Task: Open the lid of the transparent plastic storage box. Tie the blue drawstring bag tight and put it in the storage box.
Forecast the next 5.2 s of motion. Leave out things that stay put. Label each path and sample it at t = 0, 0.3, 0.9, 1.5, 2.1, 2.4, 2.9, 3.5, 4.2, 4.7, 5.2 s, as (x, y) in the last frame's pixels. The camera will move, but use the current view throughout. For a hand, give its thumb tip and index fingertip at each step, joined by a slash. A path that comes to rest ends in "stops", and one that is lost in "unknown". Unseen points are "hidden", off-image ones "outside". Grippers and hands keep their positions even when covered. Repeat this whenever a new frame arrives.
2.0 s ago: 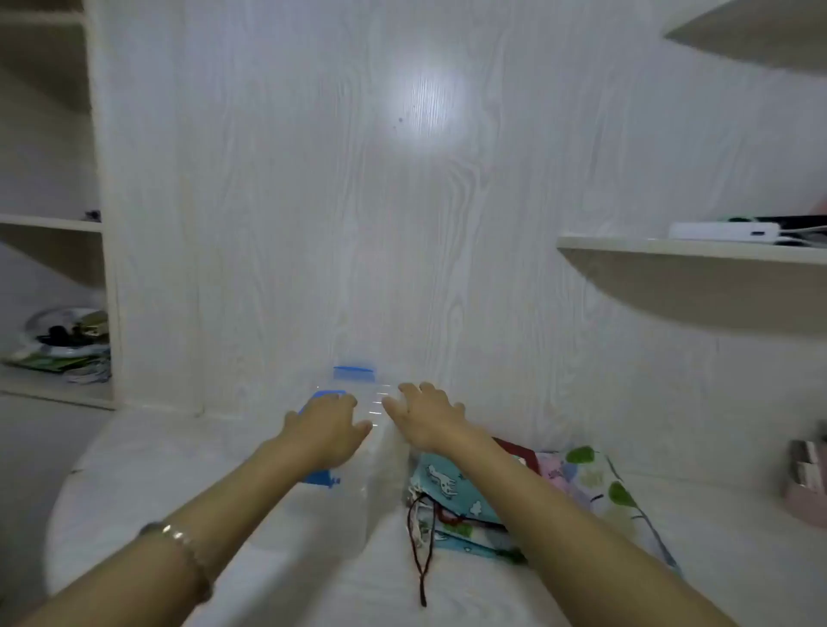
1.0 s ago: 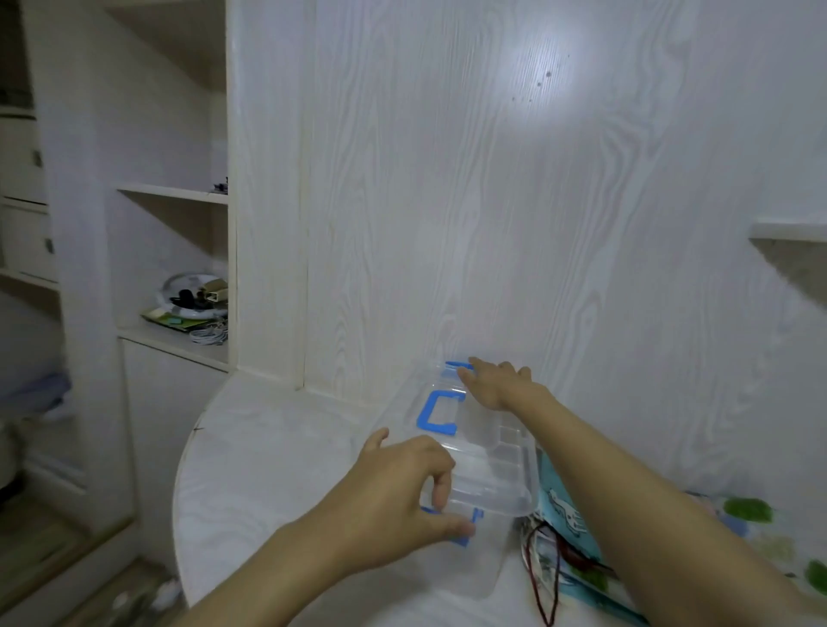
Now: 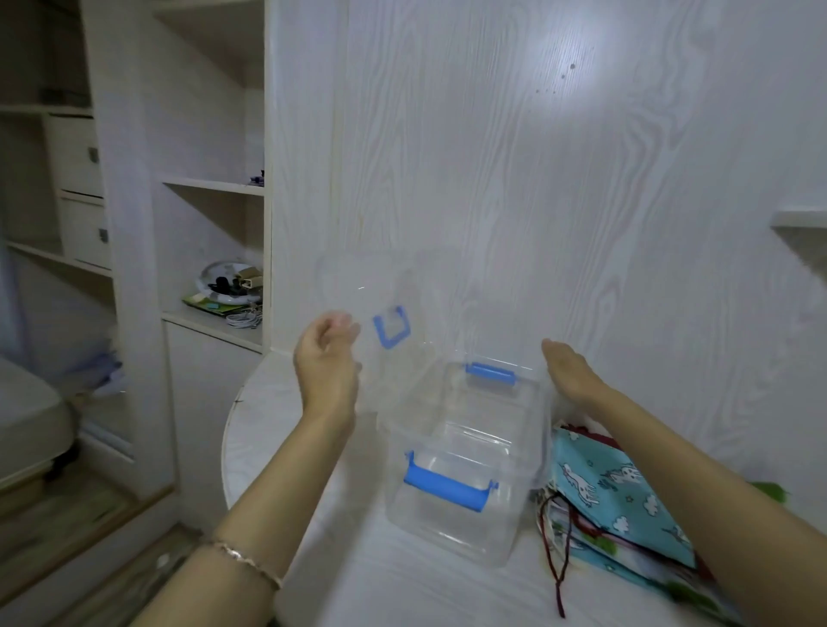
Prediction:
transparent box lid with blue handle: (388, 330) (350, 414) (365, 428) stops
blue unicorn drawstring bag: (618, 494) (618, 494) (618, 494) (646, 497) (720, 477) (771, 513) (756, 547) (761, 600) outside outside (724, 621)
left hand: (342, 320)/(350, 315) (301, 416)/(310, 409) (332, 410)/(305, 418) (581, 500)/(582, 470) (664, 464)/(673, 471) (725, 535)/(702, 512) (639, 451)/(662, 487) (645, 445)/(673, 483) (691, 509)/(676, 476) (676, 525)/(664, 500) (681, 540)/(704, 556)
right hand: (548, 341)/(551, 347) (525, 374)/(543, 377) (579, 364)/(590, 356) (686, 514)/(665, 491) (721, 467)/(716, 443) (798, 464)/(782, 451) outside (792, 479)/(753, 467) (672, 509)/(683, 550) (664, 512)/(657, 524) (679, 496)/(670, 517)

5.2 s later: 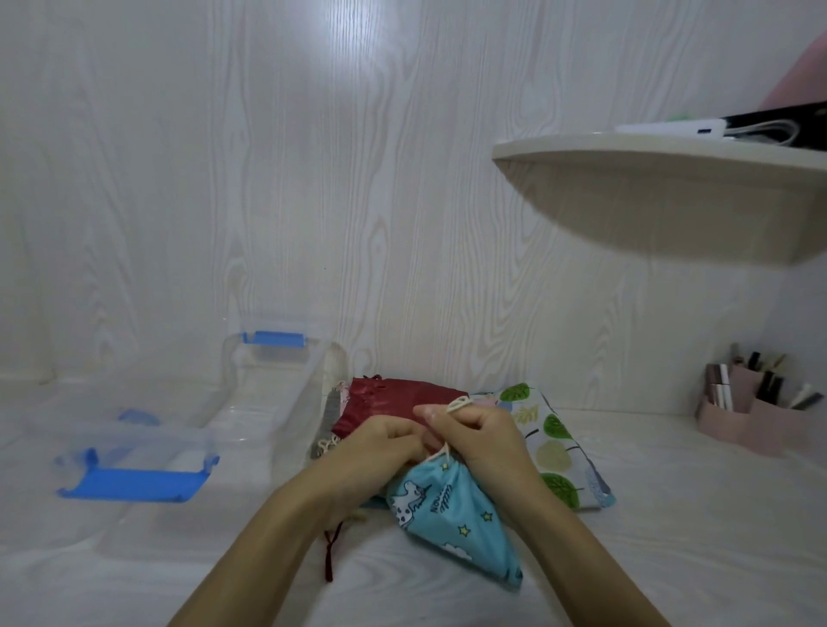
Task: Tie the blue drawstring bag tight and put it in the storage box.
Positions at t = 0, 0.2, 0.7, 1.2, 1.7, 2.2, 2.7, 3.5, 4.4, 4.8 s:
blue unicorn drawstring bag: (452, 515) (453, 523) (455, 505) (437, 503) (425, 505) (430, 477) (416, 523) (416, 509) (419, 511) (423, 504)
left hand: (431, 452)/(450, 460) (456, 461)/(455, 476) (459, 434)/(461, 437) (441, 413)/(442, 451) (431, 405)/(429, 441) (391, 375)/(416, 387) (424, 393)/(426, 423) (419, 413)/(418, 425) (440, 428)/(445, 440) (431, 418)/(434, 431)
right hand: (425, 410)/(419, 433) (419, 417)/(416, 432) (444, 426)/(433, 400) (444, 434)/(425, 438) (424, 435)/(422, 413) (476, 371)/(462, 386) (420, 425)/(429, 465) (442, 411)/(435, 433) (435, 424)/(447, 420) (433, 426)/(425, 416)

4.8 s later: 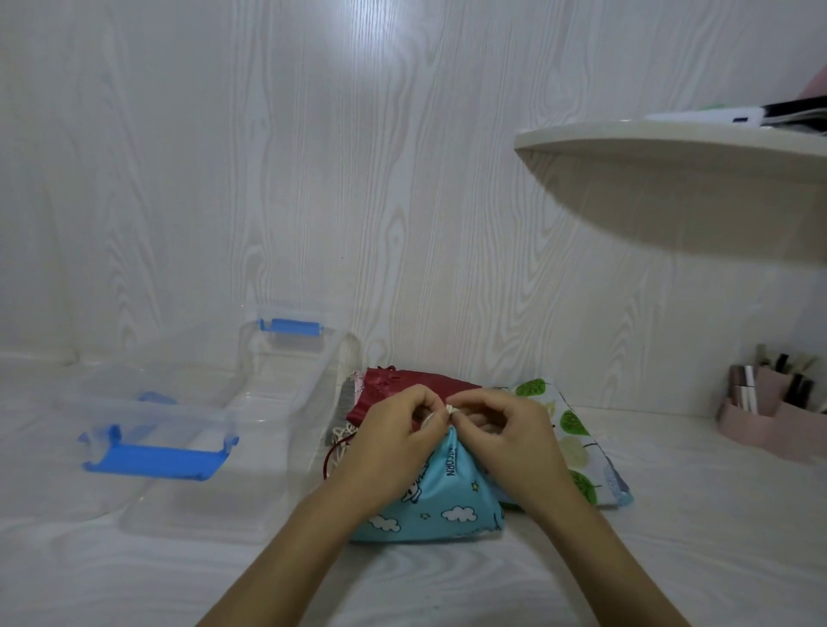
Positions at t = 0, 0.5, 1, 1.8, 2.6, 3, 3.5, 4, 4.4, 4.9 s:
blue unicorn drawstring bag: (439, 494) (442, 492) (441, 490) (438, 488) (428, 476) (439, 494) (445, 504) (433, 525) stops
left hand: (448, 407)/(451, 421) (452, 406)/(454, 420) (443, 400)/(445, 421) (448, 399)/(447, 419) (415, 384)/(422, 395) (444, 402)/(450, 413) (462, 410)/(475, 392) (461, 435)/(459, 422) (451, 444)/(437, 437) (452, 439)/(451, 432)
right hand: (450, 416)/(442, 405) (446, 420)/(422, 426) (442, 416)/(437, 416) (448, 409)/(458, 404) (464, 404)/(457, 415) (455, 403)/(444, 425) (449, 426)/(449, 432) (447, 457)/(456, 461) (445, 455)/(439, 444) (447, 445)/(446, 455)

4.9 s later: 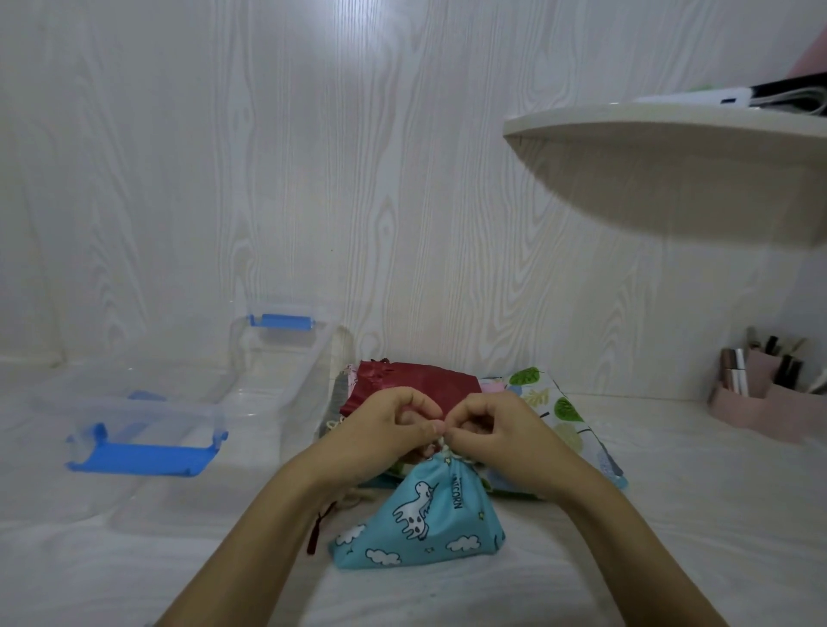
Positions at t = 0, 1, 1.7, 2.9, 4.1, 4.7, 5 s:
blue unicorn drawstring bag: (426, 517) (420, 494) (424, 500) (443, 480) (234, 372) (232, 473) (223, 482)
left hand: (445, 428)/(444, 421) (436, 405)/(444, 428) (448, 406)/(454, 429) (407, 362)/(416, 382) (230, 364)/(254, 381) unknown
right hand: (440, 435)/(439, 444) (444, 408)/(432, 423) (442, 413)/(435, 409) (449, 429)/(449, 396) (245, 387)/(248, 366) (273, 417)/(279, 406) (272, 420)/(286, 419)

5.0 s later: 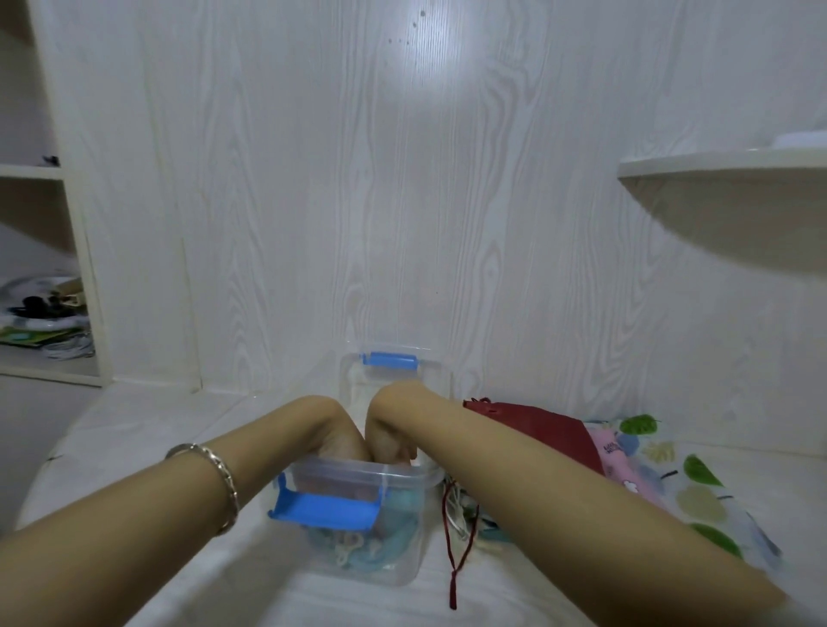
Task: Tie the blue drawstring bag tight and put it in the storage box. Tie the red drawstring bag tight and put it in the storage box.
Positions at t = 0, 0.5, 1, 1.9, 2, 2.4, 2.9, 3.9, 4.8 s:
blue unicorn drawstring bag: (368, 527) (402, 538) stops
red satin drawstring bag: (543, 433) (543, 433) (565, 461) (625, 457) (634, 459) (628, 499) (620, 561) (607, 563) (616, 591)
right hand: (396, 462)/(402, 459) (540, 374)/(522, 385) (599, 475)/(568, 466) (646, 415)/(632, 434) (667, 415)/(632, 421) (674, 468)/(647, 457) (736, 507)/(736, 521) (730, 501)/(695, 489) (630, 482)/(614, 479)

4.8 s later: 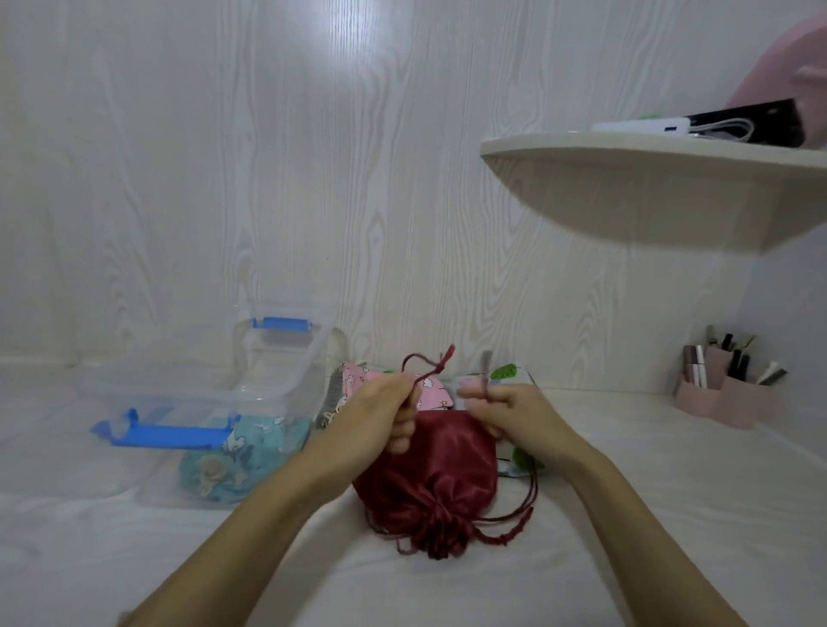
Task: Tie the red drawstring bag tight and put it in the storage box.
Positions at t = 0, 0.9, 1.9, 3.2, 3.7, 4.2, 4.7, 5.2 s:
red satin drawstring bag: (433, 481) (431, 491) (438, 493) (429, 470) (430, 463) (436, 474) (421, 507) (431, 465)
left hand: (415, 383)/(414, 405) (434, 397)/(432, 428) (448, 425)/(436, 465) (427, 390)/(405, 437) (364, 364)/(357, 398) (419, 404)/(397, 433) (473, 388)/(473, 411) (435, 406)/(417, 423)
right hand: (466, 405)/(457, 406) (437, 402)/(449, 436) (439, 400)/(436, 439) (489, 372)/(428, 378) (496, 377)/(504, 414) (468, 407)/(472, 439) (421, 440)/(449, 476) (458, 396)/(439, 424)

